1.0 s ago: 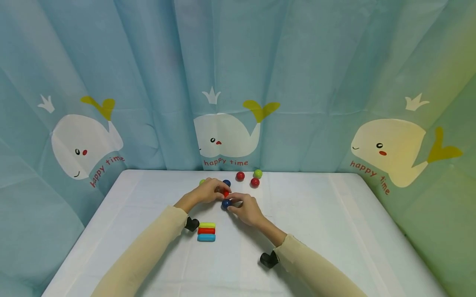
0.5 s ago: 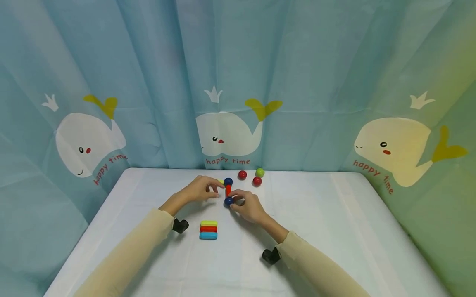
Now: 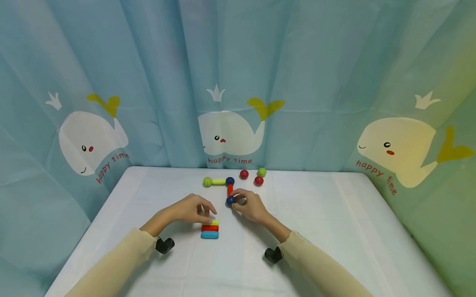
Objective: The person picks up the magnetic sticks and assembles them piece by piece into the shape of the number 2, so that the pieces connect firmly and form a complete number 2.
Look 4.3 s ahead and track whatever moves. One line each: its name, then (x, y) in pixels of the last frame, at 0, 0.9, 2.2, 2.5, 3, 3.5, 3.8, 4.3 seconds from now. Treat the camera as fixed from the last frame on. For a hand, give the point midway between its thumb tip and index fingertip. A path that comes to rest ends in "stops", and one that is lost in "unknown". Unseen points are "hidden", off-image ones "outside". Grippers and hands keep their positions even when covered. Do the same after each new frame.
yellow-green magnetic stick: (213, 222) (212, 221) (212, 200) (213, 199) (218, 199) stops
left hand: (223, 219) (221, 221) (221, 202) (223, 201) (228, 200) stops

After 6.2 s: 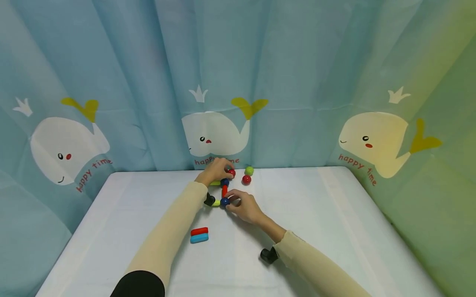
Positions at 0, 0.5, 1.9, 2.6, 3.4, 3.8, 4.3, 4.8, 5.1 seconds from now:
red magnetic ball: (232, 173) (230, 172) (197, 187) (198, 201) (200, 201) (201, 200) stops
left hand: (243, 174) (241, 173) (206, 188) (206, 202) (208, 202) (209, 201) (210, 196) stops

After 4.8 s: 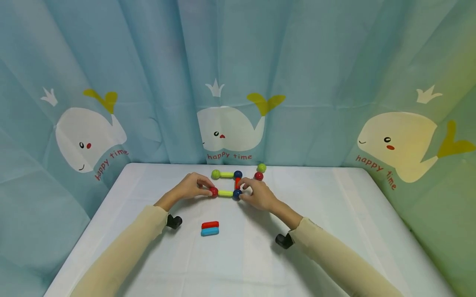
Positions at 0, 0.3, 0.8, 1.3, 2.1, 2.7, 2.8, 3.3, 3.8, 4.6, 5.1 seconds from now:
red magnetic stick: (210, 224) (210, 224) (210, 224) (210, 224) (212, 223) (223, 214) (224, 212) (228, 208) (222, 206) (215, 204) (213, 204)
right hand: (248, 192) (242, 194) (222, 213) (215, 223) (220, 223) (231, 214) (233, 211) (236, 206) (230, 204) (224, 201) (223, 202)

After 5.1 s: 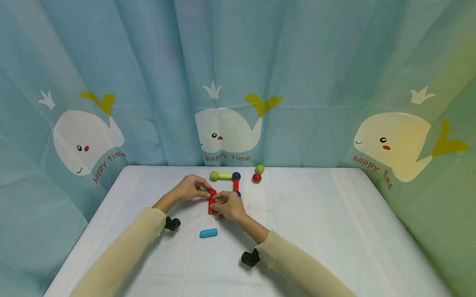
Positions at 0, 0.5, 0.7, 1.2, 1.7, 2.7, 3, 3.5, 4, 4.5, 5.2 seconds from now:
red magnetic ball: (257, 178) (257, 178) (257, 178) (257, 178) (257, 178) (256, 178) (257, 177) (258, 178) (258, 178) (260, 184) (250, 192)
right hand: (221, 203) (220, 204) (220, 204) (223, 203) (244, 192) (266, 176) (267, 176) (267, 177) (267, 177) (270, 184) (260, 193)

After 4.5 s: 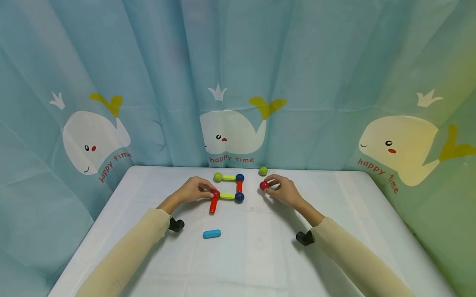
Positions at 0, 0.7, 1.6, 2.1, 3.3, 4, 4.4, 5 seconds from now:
red magnetic ball: (264, 186) (253, 194) (222, 211) (215, 213) stops
right hand: (274, 186) (263, 194) (232, 210) (225, 214) (224, 216) (221, 232) stops

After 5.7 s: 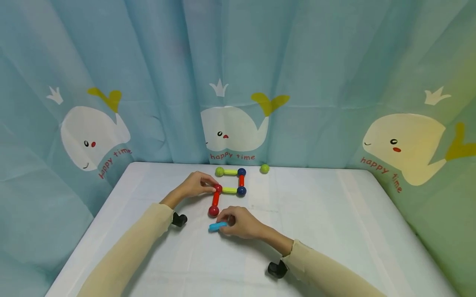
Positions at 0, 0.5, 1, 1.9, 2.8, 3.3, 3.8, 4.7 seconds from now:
light blue magnetic stick: (218, 226) (236, 215) (239, 213) (227, 213) stops
right hand: (228, 226) (246, 217) (248, 214) (237, 213) (236, 215) (242, 206) (269, 186) (279, 168)

